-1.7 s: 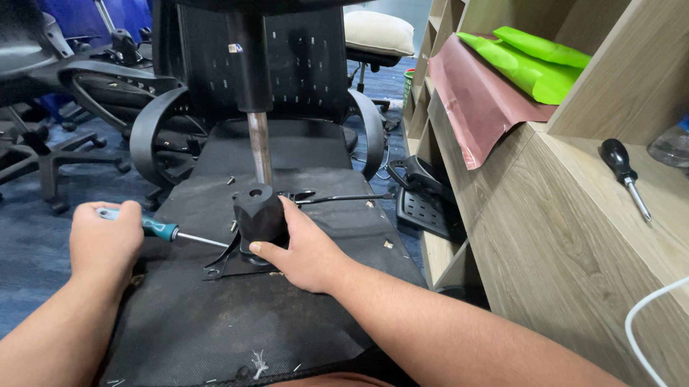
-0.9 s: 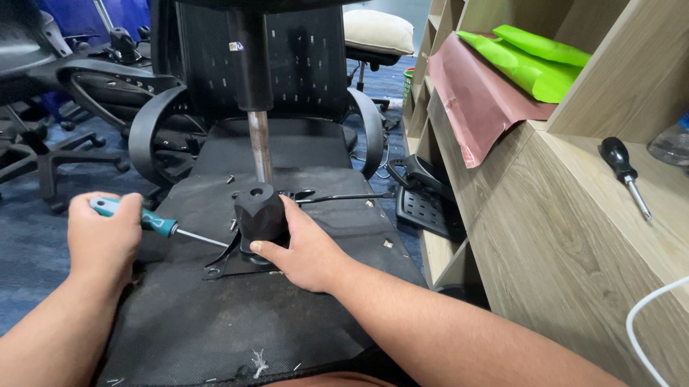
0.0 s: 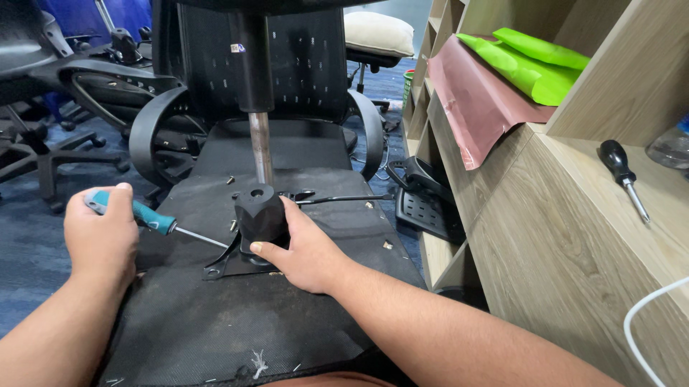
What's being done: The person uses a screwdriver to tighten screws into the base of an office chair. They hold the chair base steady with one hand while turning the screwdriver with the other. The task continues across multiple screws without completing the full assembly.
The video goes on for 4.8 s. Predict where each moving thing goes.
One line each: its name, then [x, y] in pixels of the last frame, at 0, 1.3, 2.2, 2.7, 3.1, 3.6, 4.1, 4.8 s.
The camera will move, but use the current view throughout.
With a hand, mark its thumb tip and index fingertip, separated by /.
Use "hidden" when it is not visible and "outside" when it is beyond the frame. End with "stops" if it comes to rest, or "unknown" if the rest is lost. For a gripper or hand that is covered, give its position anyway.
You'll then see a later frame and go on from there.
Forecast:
left hand: [124, 188]/[116, 191] [135, 196]/[113, 196] [101, 191]/[112, 187] [119, 192]/[116, 193] [112, 195]/[119, 200] [118, 196]/[116, 198] [116, 193]/[114, 191] [121, 190]/[123, 195]

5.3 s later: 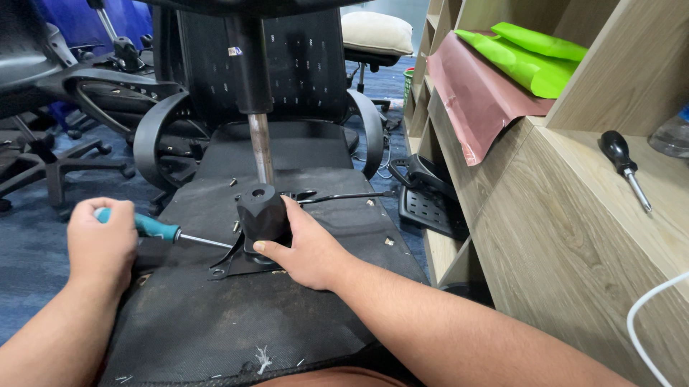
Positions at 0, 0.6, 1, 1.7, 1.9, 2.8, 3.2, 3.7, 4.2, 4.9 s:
left hand: [120, 197]/[122, 203] [118, 203]/[123, 199] [113, 205]/[121, 195] [134, 205]/[118, 201] [122, 203]/[123, 198] [118, 197]/[129, 205] [112, 204]/[120, 197] [136, 200]/[120, 196] [132, 205]/[105, 185] [131, 182]/[127, 201]

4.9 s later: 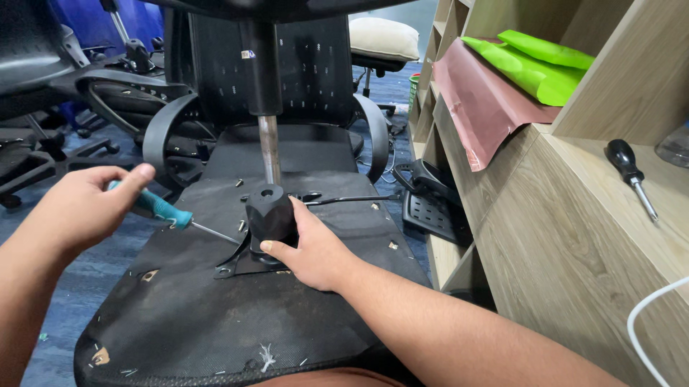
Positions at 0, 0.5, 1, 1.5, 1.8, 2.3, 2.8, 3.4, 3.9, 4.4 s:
teal-handled screwdriver: [174, 216] [181, 208] [189, 200] [205, 187] stops
left hand: [143, 180]/[138, 198] [161, 176]/[154, 184] [170, 165]/[166, 168] [201, 164]/[200, 145] [207, 147]/[183, 155] [194, 144]/[171, 162] [204, 148]/[181, 162] [203, 146]/[200, 142] [196, 138]/[189, 145] [200, 140]/[195, 148]

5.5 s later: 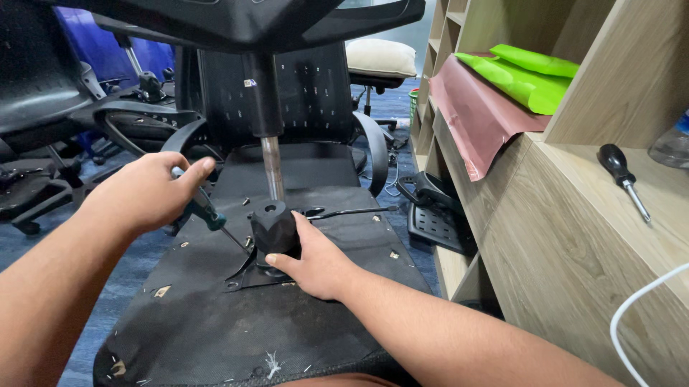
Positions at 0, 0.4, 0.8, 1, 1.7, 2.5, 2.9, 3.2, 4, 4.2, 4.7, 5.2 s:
teal-handled screwdriver: [211, 215] [211, 210] [213, 207] [211, 209] [216, 210] [224, 205] [224, 205] [209, 206] stops
left hand: [206, 170]/[188, 182] [208, 169]/[198, 183] [206, 168]/[205, 173] [205, 169]/[196, 180] [215, 161]/[205, 175] [228, 162]/[212, 161] [222, 172]/[207, 159] [218, 166]/[191, 171] [196, 176]/[184, 179] [195, 172]/[185, 173] [202, 166]/[192, 161] [202, 168]/[189, 163]

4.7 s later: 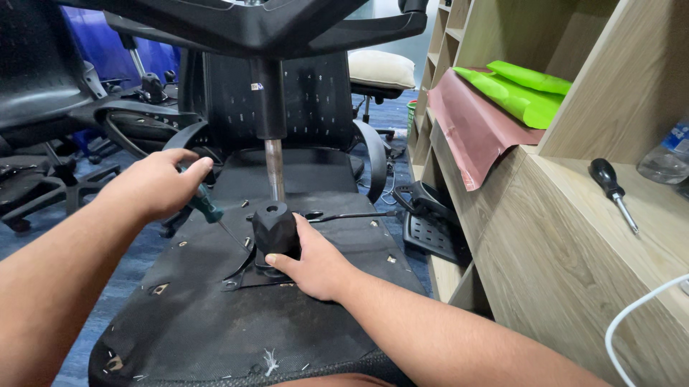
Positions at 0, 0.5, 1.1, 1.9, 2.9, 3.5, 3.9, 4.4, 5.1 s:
teal-handled screwdriver: [208, 209] [210, 207] [210, 207] [216, 205] [214, 206] [215, 207] [212, 207] [214, 209] [221, 203]
left hand: [205, 167]/[195, 162] [205, 169]/[192, 163] [200, 169]/[194, 176] [211, 168]/[195, 174] [215, 169]/[205, 168] [205, 171]/[205, 160] [204, 176]/[202, 158] [211, 168]/[201, 168] [222, 185]/[227, 166]

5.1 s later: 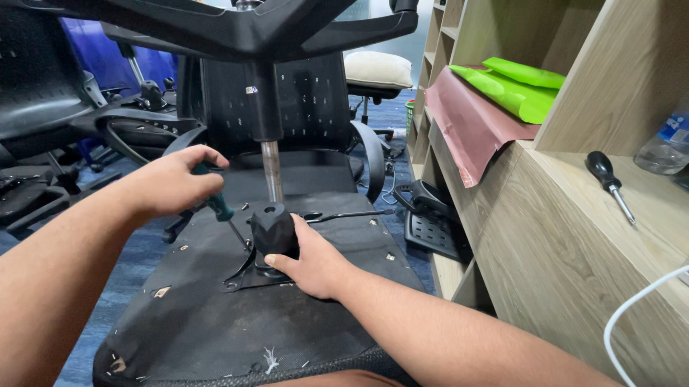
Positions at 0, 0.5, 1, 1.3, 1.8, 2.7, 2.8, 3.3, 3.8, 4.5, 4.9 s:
teal-handled screwdriver: [220, 206] [214, 209] [211, 211] [211, 212] [214, 211] [212, 211] [211, 211] [203, 214] [212, 208] [213, 212] [209, 214]
left hand: [220, 188]/[224, 170] [208, 170]/[208, 177] [205, 180]/[195, 181] [205, 174]/[198, 183] [207, 180]/[205, 173] [204, 179]/[194, 188] [204, 180]/[200, 183] [191, 186]/[185, 189] [206, 179]/[204, 179] [207, 187]/[201, 183] [207, 185]/[194, 190]

